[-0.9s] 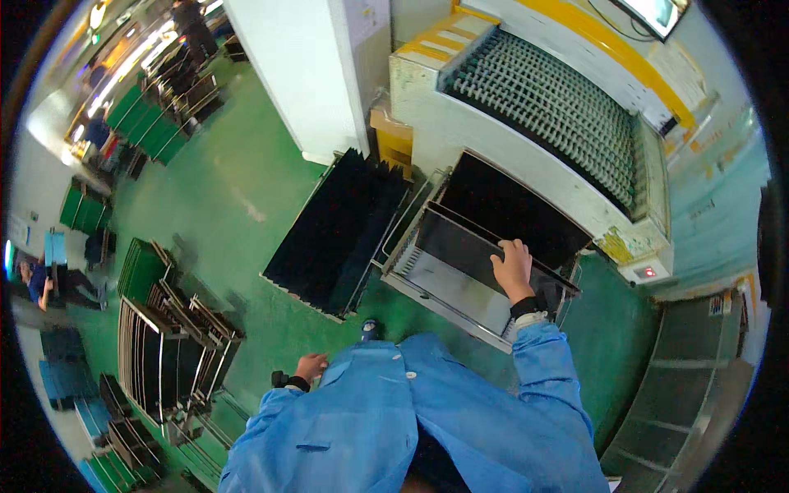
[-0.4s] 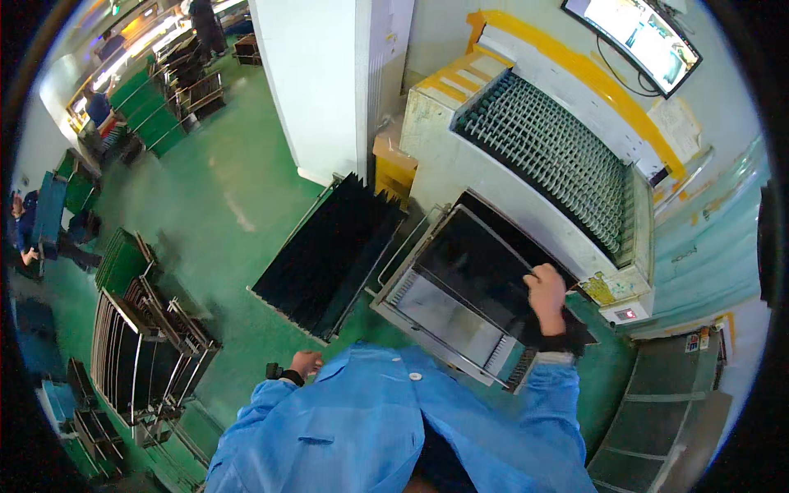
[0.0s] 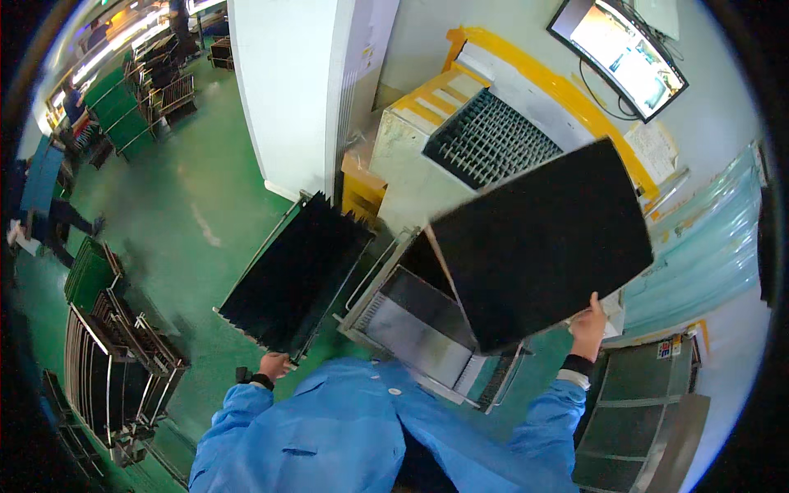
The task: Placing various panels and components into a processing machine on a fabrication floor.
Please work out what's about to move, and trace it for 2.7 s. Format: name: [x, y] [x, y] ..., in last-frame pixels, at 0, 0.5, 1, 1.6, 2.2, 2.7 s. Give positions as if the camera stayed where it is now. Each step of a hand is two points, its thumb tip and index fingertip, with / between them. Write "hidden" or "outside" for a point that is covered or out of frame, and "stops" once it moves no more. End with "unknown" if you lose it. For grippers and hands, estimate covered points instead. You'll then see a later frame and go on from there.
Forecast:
black panel with copper edge: [540, 244] [536, 179] [542, 165] stops
black panel with copper edge: [429, 304] [429, 304] [429, 304] [433, 305] [449, 302] [535, 251]
left hand: [286, 356]/[287, 359] [296, 385]/[297, 388] [312, 408]/[309, 408] [306, 369]/[307, 371] [293, 390]/[295, 390] [309, 368]/[311, 370]
right hand: [581, 299]/[584, 299] [555, 207]/[552, 209] [532, 197]/[524, 201] [457, 310]/[459, 303] [471, 304]/[479, 300] [581, 288]/[578, 284]

